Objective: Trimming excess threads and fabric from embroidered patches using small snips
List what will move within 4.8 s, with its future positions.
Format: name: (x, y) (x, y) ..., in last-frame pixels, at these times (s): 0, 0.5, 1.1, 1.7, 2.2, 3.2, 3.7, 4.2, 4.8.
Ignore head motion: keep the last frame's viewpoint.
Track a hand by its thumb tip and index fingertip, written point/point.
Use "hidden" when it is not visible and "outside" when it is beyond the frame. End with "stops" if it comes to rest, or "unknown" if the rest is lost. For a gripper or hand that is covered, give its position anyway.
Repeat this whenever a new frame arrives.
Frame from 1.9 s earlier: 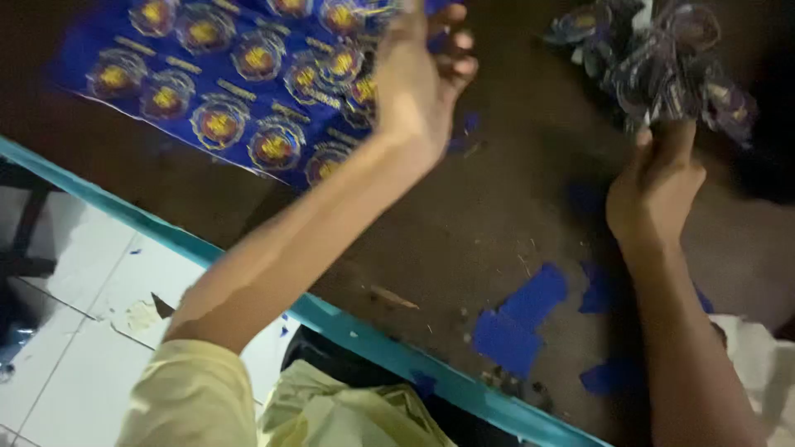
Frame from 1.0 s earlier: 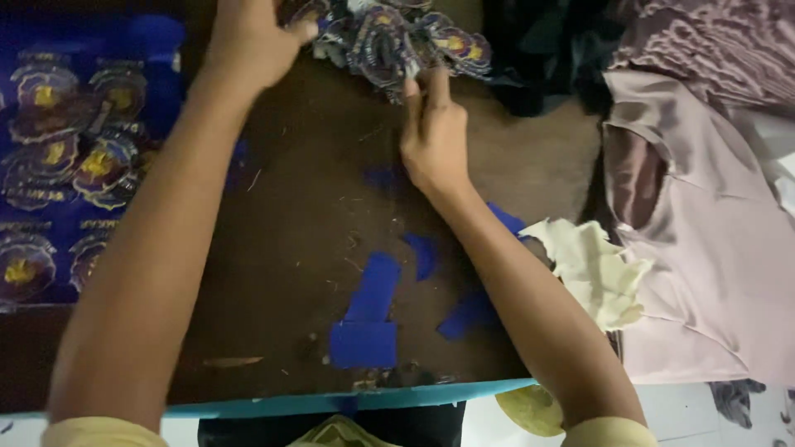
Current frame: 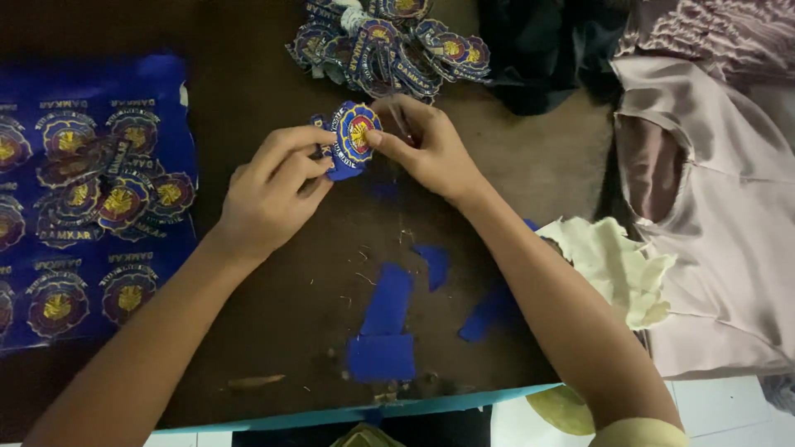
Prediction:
small metal thread snips: (402, 122) (421, 117) (394, 141) (422, 130) (410, 134) (369, 162) stops
round blue embroidered patch: (354, 135) (359, 129) (320, 124) (333, 125) (326, 124) (340, 126) stops
left hand: (336, 159)/(327, 170) (324, 148)/(295, 104) (347, 157)/(333, 142) (350, 157)/(345, 143) (348, 153)/(345, 147) (346, 156)/(339, 143) (344, 154)/(336, 145) stops
right hand: (367, 135)/(366, 120) (380, 123)/(383, 116) (348, 148)/(352, 131) (375, 122)/(378, 130) (362, 137)/(367, 145) (361, 157)/(372, 181) stops

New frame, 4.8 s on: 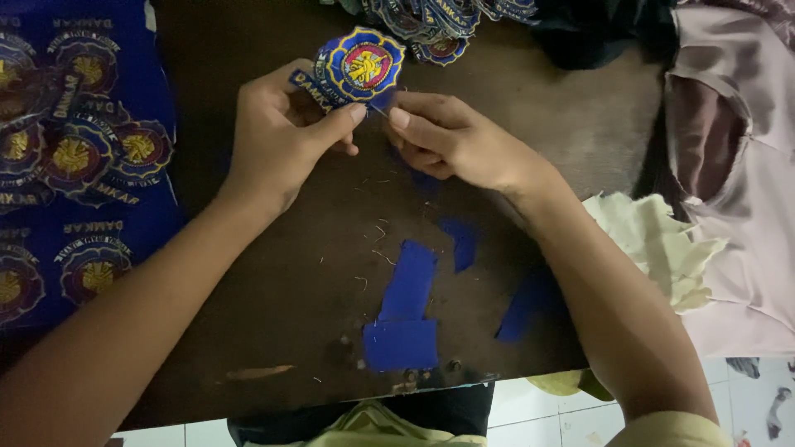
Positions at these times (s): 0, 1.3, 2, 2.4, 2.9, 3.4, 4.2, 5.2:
small metal thread snips: (395, 118) (458, 77) (450, 84) (437, 83) (441, 84) (454, 79) (383, 98) (395, 83)
round blue embroidered patch: (361, 70) outside outside outside outside outside hidden hidden
round blue embroidered patch: hidden outside (389, 82) (385, 93) (394, 106) (397, 106) (352, 39) (347, 37)
left hand: (365, 109)/(348, 99) outside (351, 101)/(342, 99) (342, 88)/(344, 104) (343, 89)/(353, 90) (372, 125)/(358, 92) (347, 82)/(342, 67) (338, 79)/(337, 67)
right hand: (391, 114)/(406, 144) (457, 36)/(442, 86) (397, 90)/(403, 102) (399, 86)/(413, 122) (408, 85)/(416, 109) (413, 78)/(417, 96) (388, 113)/(402, 86) (401, 103)/(412, 85)

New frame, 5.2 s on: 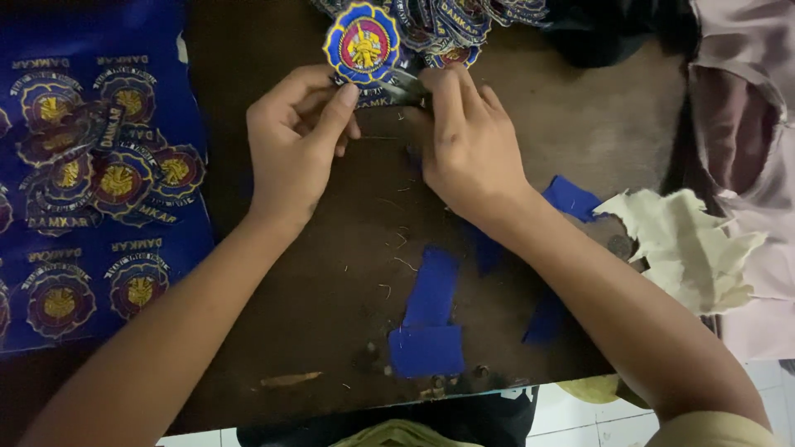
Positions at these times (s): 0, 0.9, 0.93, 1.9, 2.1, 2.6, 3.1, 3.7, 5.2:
small metal thread snips: (410, 91) (433, 105) (431, 94) (403, 102) (404, 104) (472, 85) (427, 89) (411, 87) (404, 92)
round blue embroidered patch: (363, 51) (368, 97) (367, 95) (371, 81) (376, 84) (406, 66) (366, 58) (358, 52) (364, 51)
left hand: (355, 91)/(354, 79) (371, 94)/(374, 90) (370, 94)/(372, 90) (370, 96)/(361, 106) (369, 101)/(360, 111) (350, 95)/(361, 79) (355, 89)/(360, 87) (344, 81)/(347, 80) (350, 79)/(349, 83)
right hand: (417, 109)/(426, 91) (406, 121)/(424, 127) (407, 121)/(424, 126) (402, 127)/(422, 107) (407, 122)/(425, 116) (422, 94)/(424, 105) (408, 107)/(433, 76) (427, 100)/(430, 92) (408, 111)/(421, 101)

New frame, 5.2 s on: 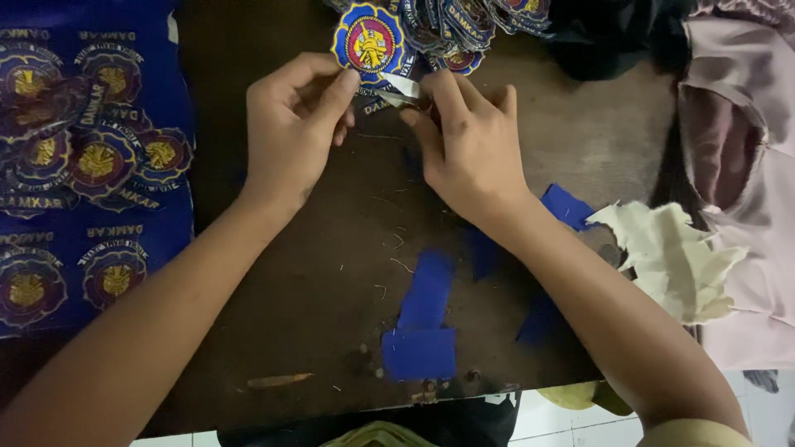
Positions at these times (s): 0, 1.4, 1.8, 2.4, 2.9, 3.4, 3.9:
small metal thread snips: (409, 93) (405, 104) (404, 102) (402, 108) (403, 99) (392, 110) (391, 108)
round blue embroidered patch: (371, 48) (379, 54) (382, 51) (388, 62) (389, 60) (386, 63) (379, 58)
left hand: (356, 75)/(354, 80) (357, 80)/(359, 86) (355, 79)/(364, 87) (362, 82)/(367, 97) (366, 85)/(366, 98) (363, 84)/(362, 99) (358, 83)/(357, 97)
right hand: (411, 112)/(425, 103) (409, 122)/(423, 101) (407, 124)/(423, 98) (401, 127)/(425, 113) (406, 127)/(426, 115) (396, 132)/(416, 118) (400, 123)/(416, 125)

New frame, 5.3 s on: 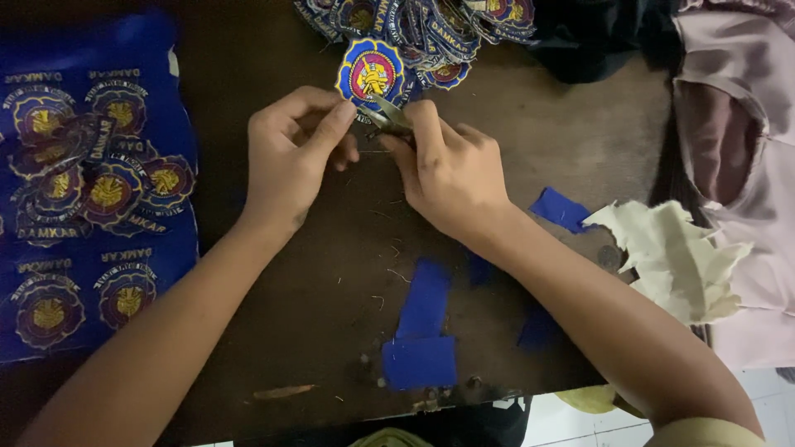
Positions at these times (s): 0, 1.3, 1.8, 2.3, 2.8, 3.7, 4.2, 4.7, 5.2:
small metal thread snips: (391, 118) (391, 120) (388, 125) (419, 90) (441, 110) (387, 123) (428, 119) (457, 98) (461, 99)
round blue embroidered patch: (371, 78) (372, 84) (374, 84) (382, 98) (379, 126) (361, 144) (364, 134) (384, 120) (390, 117)
left hand: (354, 107)/(355, 116) (349, 109)/(357, 116) (362, 112)/(364, 125) (361, 116)/(360, 128) (359, 109)/(364, 110) (352, 104)/(367, 121) (353, 97)/(367, 105) (333, 93)/(353, 88) (330, 100)/(332, 68)
right hand: (390, 135)/(412, 129) (396, 136)/(406, 126) (391, 140)/(408, 129) (421, 119)/(426, 103) (410, 115)/(411, 122) (390, 136)/(409, 133) (390, 136)/(407, 134) (414, 105)/(417, 124) (425, 110)/(428, 120)

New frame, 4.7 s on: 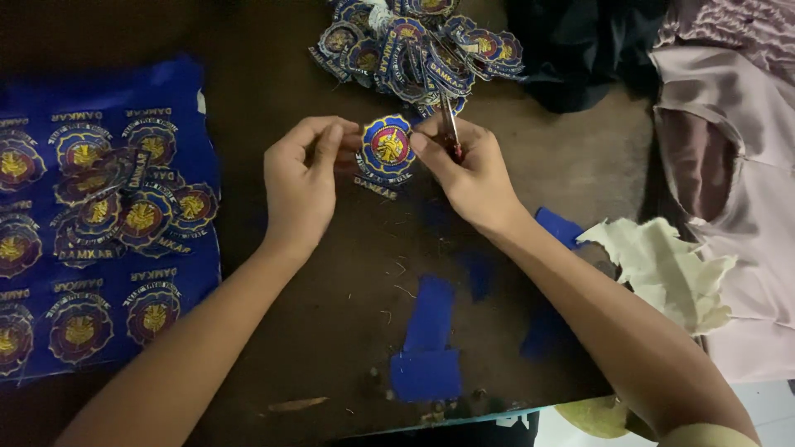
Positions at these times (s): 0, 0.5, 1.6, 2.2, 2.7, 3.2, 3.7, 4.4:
small metal thread snips: (452, 129) (456, 130) (406, 138) (406, 140) (404, 138) (400, 146) (414, 128) (445, 148)
round blue embroidered patch: (388, 149) (393, 147) (382, 148) (382, 151) (387, 159) (384, 159) (376, 136) (362, 143)
left hand: (342, 126)/(359, 122) (339, 133)/(340, 106) (369, 147)/(367, 133) (368, 146)/(367, 133) (375, 151)/(373, 139) (374, 152)/(371, 142) (361, 141)/(358, 128) (373, 154)/(362, 129)
right hand: (414, 136)/(417, 152) (424, 140)/(427, 149) (403, 153)/(421, 139) (402, 153)/(421, 143) (404, 155)/(421, 147) (398, 165)/(419, 150) (417, 146)/(429, 140) (409, 150)/(409, 140)

